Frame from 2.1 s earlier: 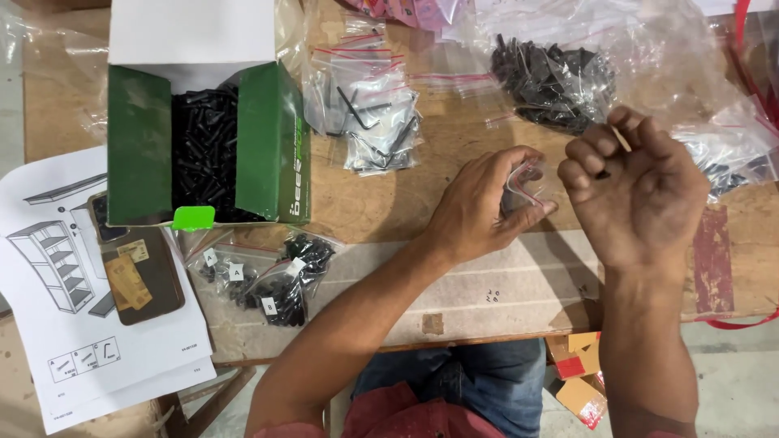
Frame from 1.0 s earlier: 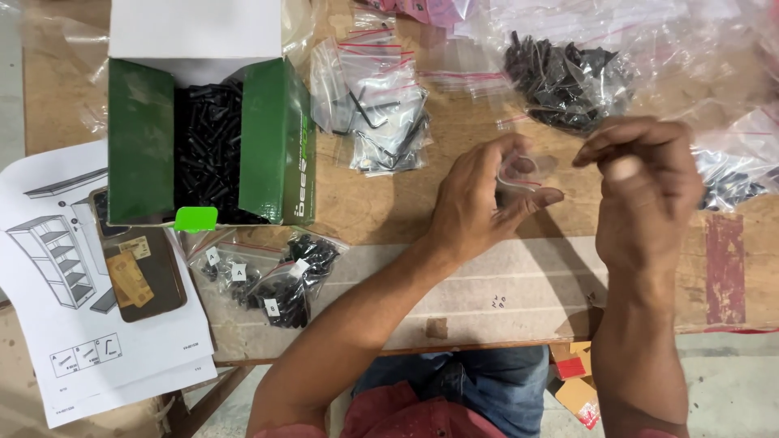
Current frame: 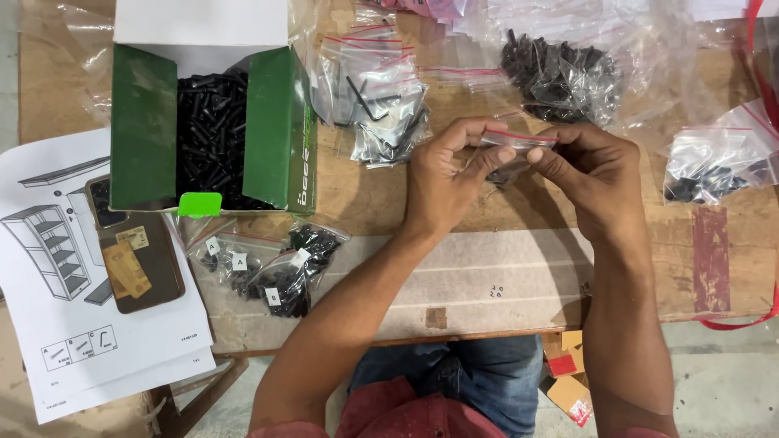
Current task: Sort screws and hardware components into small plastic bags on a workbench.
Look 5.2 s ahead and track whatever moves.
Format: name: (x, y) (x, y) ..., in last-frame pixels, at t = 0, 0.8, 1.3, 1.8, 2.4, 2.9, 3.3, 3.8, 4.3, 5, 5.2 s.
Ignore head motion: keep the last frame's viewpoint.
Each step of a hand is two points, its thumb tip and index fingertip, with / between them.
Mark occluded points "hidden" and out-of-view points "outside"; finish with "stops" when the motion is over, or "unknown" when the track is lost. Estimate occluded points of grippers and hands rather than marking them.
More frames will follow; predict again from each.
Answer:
small zip bag with black screws: (516, 153) (519, 159) (526, 161) (525, 162) (516, 158) (515, 169) (663, 221) (756, 147) (734, 170) stops
left hand: (510, 151)/(502, 127) (511, 156)/(493, 136) (513, 158)/(491, 123) (510, 154)/(487, 118) (515, 161)/(475, 119) (511, 150)/(482, 105) (513, 148)/(493, 110) (526, 164)/(508, 124) (533, 207)/(525, 157) (523, 188)/(526, 161) (521, 193)/(524, 170)
right hand: (536, 155)/(539, 140) (539, 164)/(543, 152) (534, 164)/(536, 155) (536, 166)/(539, 157) (542, 163)/(547, 157) (519, 169)/(517, 157) (679, 211)/(687, 203) outside (519, 230)/(491, 196) outside outside

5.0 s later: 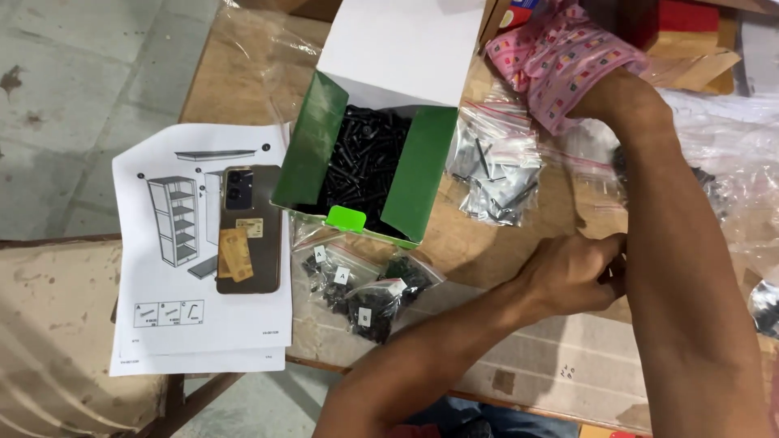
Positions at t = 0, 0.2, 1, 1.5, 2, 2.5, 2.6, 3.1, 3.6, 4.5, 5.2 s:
small empty clear zip bag: hidden hidden (609, 219) (613, 214) (585, 198) (584, 195) (585, 195) (589, 208) (603, 201) (602, 200) (586, 210)
left hand: (626, 277)/(630, 252) (617, 279)/(622, 258) (595, 205)/(593, 200) (605, 218)/(585, 206) (590, 208)/(579, 193) (593, 211)/(581, 196) (595, 212)/(579, 199) (605, 225)/(589, 210) (605, 214)/(601, 208) (620, 223)/(596, 214) (582, 216)/(567, 222)
right hand: (559, 80)/(559, 53) (572, 67)/(575, 56) (687, 210)/(623, 166) (647, 211)/(624, 210) (605, 227)/(613, 200) (588, 239)/(610, 202) (588, 242)/(612, 202) (602, 235)/(594, 216) (606, 232)/(599, 217) (604, 233)/(604, 217) (609, 226)/(604, 213)

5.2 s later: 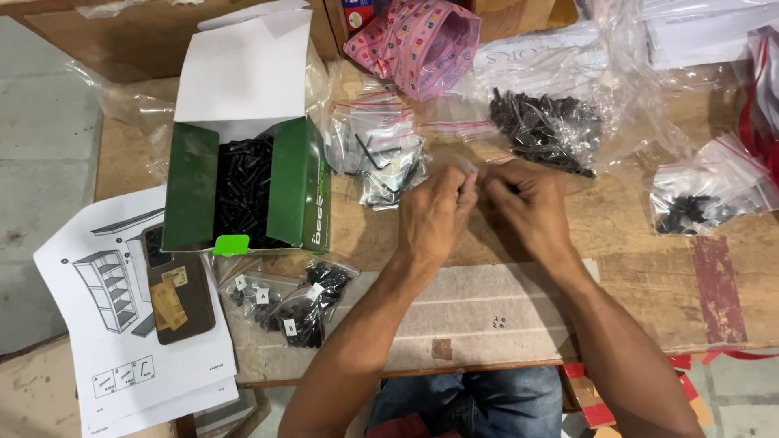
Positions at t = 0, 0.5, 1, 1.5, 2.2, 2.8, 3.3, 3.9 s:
small empty clear zip bag: (469, 174) (486, 184) (479, 200) stops
large clear bag of black screws: (557, 124) (557, 124) (557, 124) (563, 120) (547, 123) (551, 124) (572, 117) (551, 125)
left hand: (470, 179)/(459, 189) (496, 220)/(472, 145) (488, 200)/(476, 179) (495, 196)/(476, 177) (495, 199)/(480, 178) (497, 199)/(481, 177) (491, 200)/(475, 176) (490, 205)/(477, 178)
right hand: (490, 182)/(483, 171) (503, 185)/(496, 175) (510, 202)/(510, 185) (754, 161)/(723, 125) (687, 204)/(661, 190) (628, 151)/(611, 140) (562, 104)/(557, 88) (576, 105)/(590, 80)

